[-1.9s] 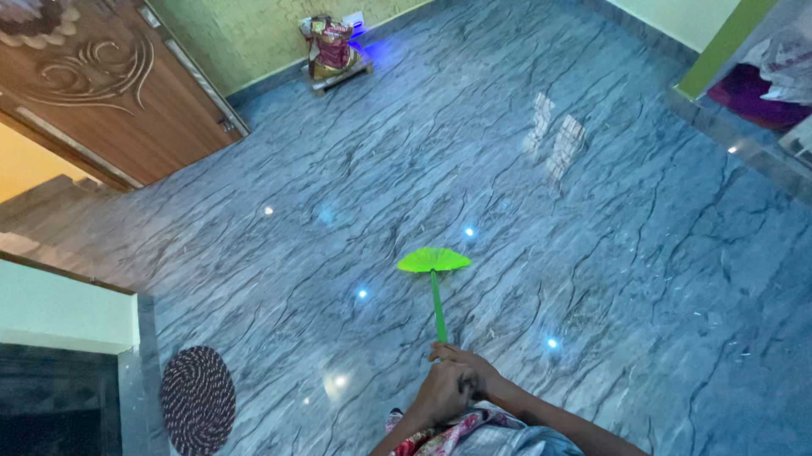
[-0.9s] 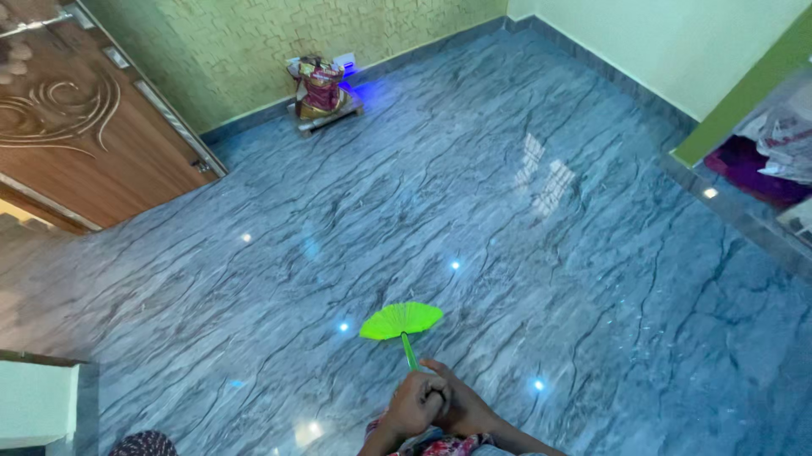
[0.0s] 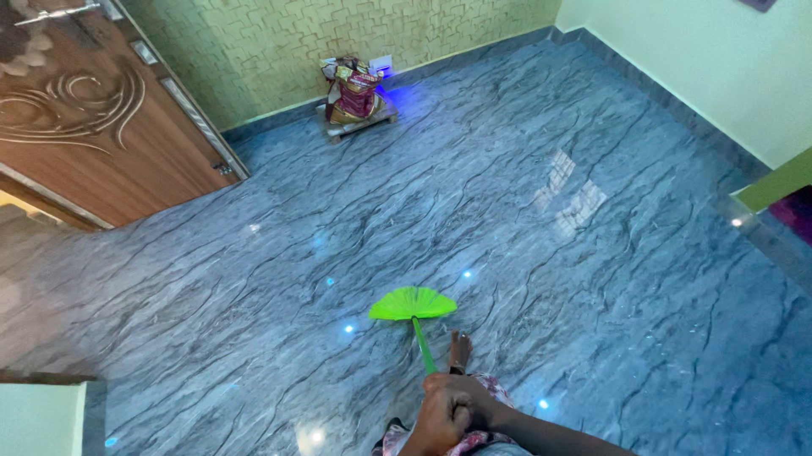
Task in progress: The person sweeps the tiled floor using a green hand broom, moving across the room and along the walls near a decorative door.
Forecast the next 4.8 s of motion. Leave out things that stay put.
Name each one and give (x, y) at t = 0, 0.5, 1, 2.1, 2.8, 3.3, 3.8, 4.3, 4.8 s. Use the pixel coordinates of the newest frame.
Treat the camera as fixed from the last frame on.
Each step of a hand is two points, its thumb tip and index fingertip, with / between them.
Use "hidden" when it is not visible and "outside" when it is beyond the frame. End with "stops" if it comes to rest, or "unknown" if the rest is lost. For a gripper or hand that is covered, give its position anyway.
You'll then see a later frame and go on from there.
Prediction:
green fan-head broom: (415, 319) (421, 233) (442, 181) (443, 106) (489, 66) (538, 54) (556, 31) outside outside
left hand: (464, 411)/(466, 411) (442, 307)/(443, 312) (455, 262)/(451, 264) (439, 155)/(437, 160) (468, 116)/(465, 119) (515, 94)/(510, 96) (548, 65)/(545, 68) outside outside
right hand: (440, 411)/(442, 401) (426, 316)/(423, 305) (430, 264)/(437, 261) (429, 167)/(431, 167) (461, 119)/(460, 121) (500, 102)/(498, 103) (543, 73)/(552, 61) (555, 11)/(565, 3) (569, 8)/(566, 4)

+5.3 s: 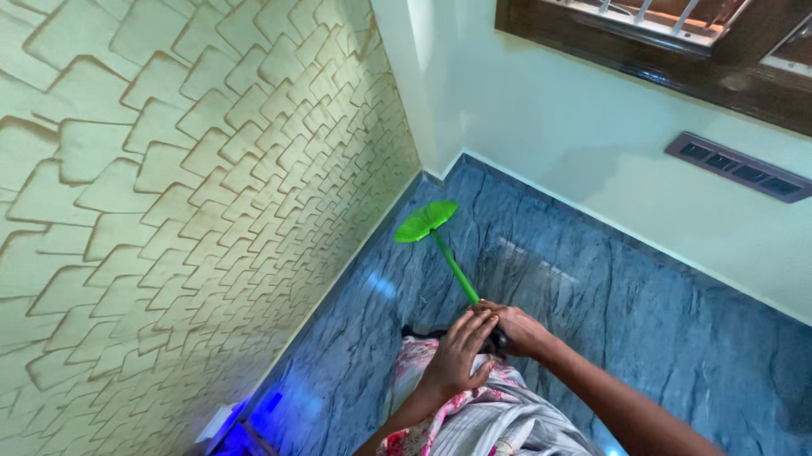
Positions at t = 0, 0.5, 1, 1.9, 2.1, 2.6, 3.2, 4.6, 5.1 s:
green fan-head broom: (435, 236) (448, 208) (470, 180) (674, 308) (669, 329) outside outside outside outside
left hand: (492, 363)/(491, 319) (464, 295)/(468, 268) (453, 255)/(476, 249) (510, 346)/(536, 359) (502, 375)/(524, 396) (597, 368)/(618, 388) (737, 441)/outside outside outside
right hand: (489, 339)/(475, 319) (447, 304)/(444, 295) (446, 266)/(446, 253) (529, 353)/(547, 342) (526, 394)/(540, 381) (691, 379)/(702, 380) (684, 384)/(725, 382) (810, 410)/outside outside

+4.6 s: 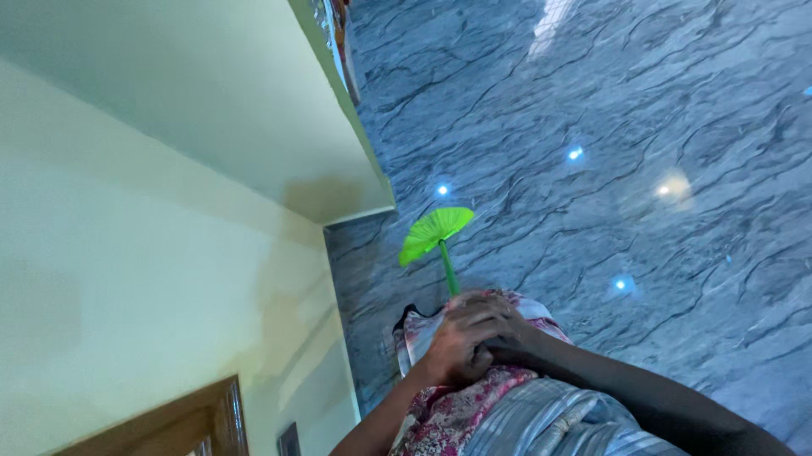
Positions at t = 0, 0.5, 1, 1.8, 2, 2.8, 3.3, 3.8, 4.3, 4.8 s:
green fan-head broom: (441, 243) (466, 163) (555, 120) outside outside outside outside outside outside outside
left hand: (486, 358)/(507, 333) (539, 228)/(558, 212) (636, 159)/(652, 149) (583, 33)/(589, 23) outside outside outside outside outside outside
right hand: (467, 333)/(457, 318) (499, 244)/(495, 237) (560, 212)/(555, 199) (532, 101)/(527, 94) (518, 69)/(514, 63) outside outside outside outside outside

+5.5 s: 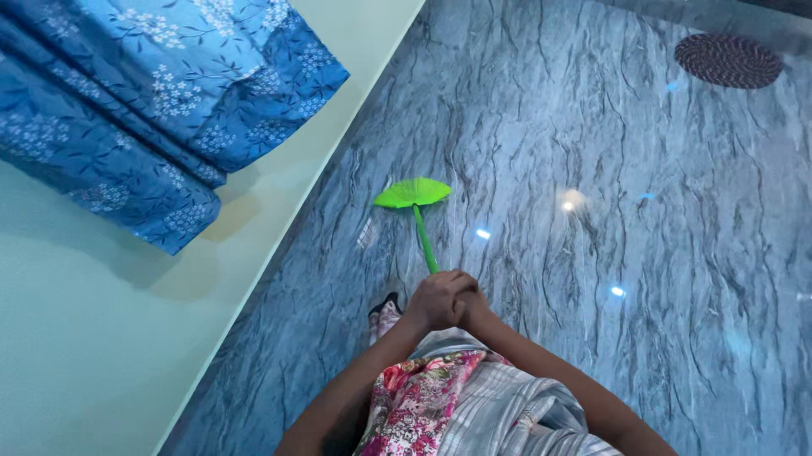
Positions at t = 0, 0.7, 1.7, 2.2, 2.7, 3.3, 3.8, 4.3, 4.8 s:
green fan-head broom: (416, 209) (443, 112) (423, 28) outside outside outside outside outside outside
left hand: (462, 303)/(474, 286) (467, 173)/(480, 163) (433, 74)/(446, 61) outside outside outside outside outside outside
right hand: (444, 309)/(446, 303) (449, 214)/(451, 210) (429, 142)/(433, 142) (426, 53)/(426, 48) (430, 35)/(435, 36) outside outside outside outside

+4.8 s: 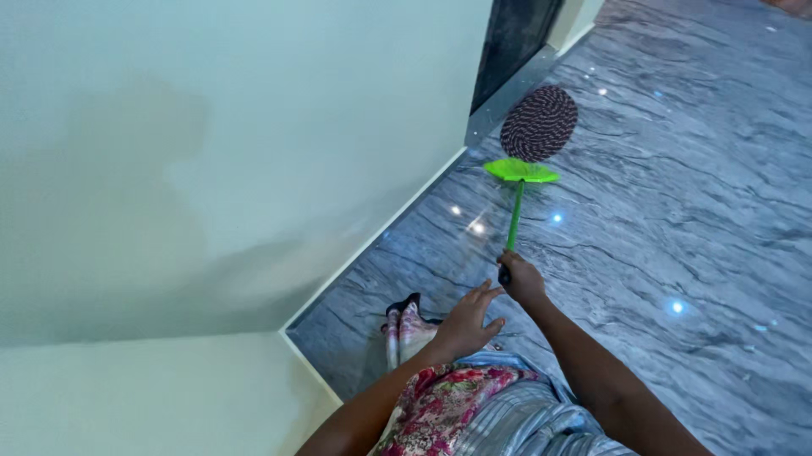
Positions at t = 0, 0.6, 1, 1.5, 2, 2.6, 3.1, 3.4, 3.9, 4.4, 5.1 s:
green fan-head broom: (520, 187) (548, 281) (585, 282) (687, 265) (713, 279) (804, 156) (804, 101) outside outside outside outside
left hand: (503, 323)/(499, 289) (521, 383)/(549, 361) (541, 357)/(551, 352) (636, 364)/(656, 352) (716, 413)/(779, 430) (808, 276)/outside (796, 203)/outside outside outside outside outside
right hand: (503, 272)/(498, 259) (490, 379)/(495, 364) (503, 386)/(522, 371) (654, 367)/(653, 376) (626, 410)/(635, 401) (762, 291)/(775, 265) (736, 205)/(746, 190) (792, 193)/(796, 176) (804, 134)/(809, 121) outside outside

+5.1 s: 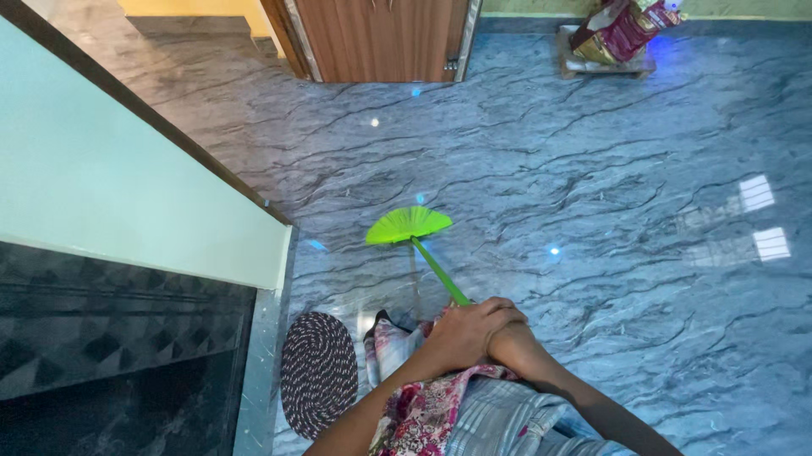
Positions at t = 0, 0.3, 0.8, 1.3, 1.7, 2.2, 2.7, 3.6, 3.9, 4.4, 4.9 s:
green fan-head broom: (415, 241) (389, 154) (387, 108) (354, 39) (317, 20) (345, 5) (502, 37) (624, 115) (640, 117) (744, 95) (797, 72)
left hand: (508, 360)/(522, 319) (458, 277)/(470, 236) (459, 166)/(483, 134) (401, 116)/(389, 75) (351, 40)/(343, 22) (361, 59)/(362, 50) (407, 88)/(421, 71) (532, 145)/(549, 138) (563, 132)/(588, 120) (672, 134)/(691, 130) (749, 110)/(783, 102)
right hand: (476, 340)/(471, 322) (433, 263)/(429, 249) (427, 197)/(423, 185) (381, 118)/(372, 107) (340, 73)/(336, 66) (356, 106)/(357, 95) (441, 101)/(445, 99) (518, 159)/(531, 158) (545, 156)/(562, 150) (656, 142)/(680, 137) (729, 120)/(742, 119)

